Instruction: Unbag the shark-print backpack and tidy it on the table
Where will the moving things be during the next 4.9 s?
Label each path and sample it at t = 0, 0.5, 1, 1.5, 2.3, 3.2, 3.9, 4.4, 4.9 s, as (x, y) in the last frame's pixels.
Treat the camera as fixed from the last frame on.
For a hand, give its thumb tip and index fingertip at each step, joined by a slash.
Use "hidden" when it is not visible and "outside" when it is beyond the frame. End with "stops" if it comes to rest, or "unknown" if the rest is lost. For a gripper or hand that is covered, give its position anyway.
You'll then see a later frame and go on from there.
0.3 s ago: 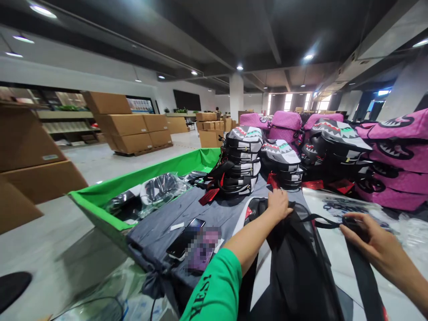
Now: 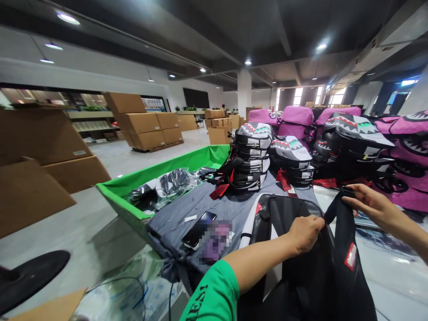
black and white shark-print backpack: (304, 266) (293, 261) (294, 247) (288, 253) (291, 261) (292, 255) (290, 252) (295, 253) (297, 261)
left hand: (319, 230)/(325, 230) (321, 234)/(325, 232) (293, 257)/(289, 267) (280, 227)/(277, 207) (296, 235)/(289, 215) (297, 238)/(290, 217) (296, 236)/(293, 213) (297, 225)/(292, 212) (293, 212)/(292, 206)
right hand: (341, 199)/(341, 191) (327, 191)/(334, 183) (295, 208)/(300, 198) (299, 221)/(300, 212) (291, 221)/(295, 219) (285, 209)/(280, 203) (264, 210)/(259, 205) unknown

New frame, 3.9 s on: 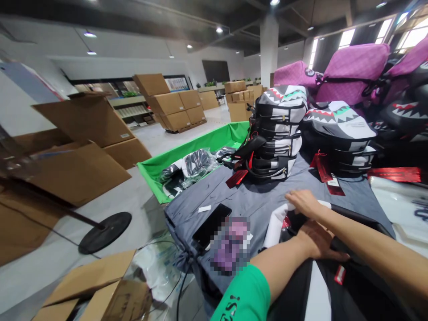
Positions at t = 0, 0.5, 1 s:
black and white shark-print backpack: (334, 281) (342, 283) (349, 302)
left hand: (346, 260)/(341, 224) (348, 242)/(337, 219) (341, 222)/(339, 211)

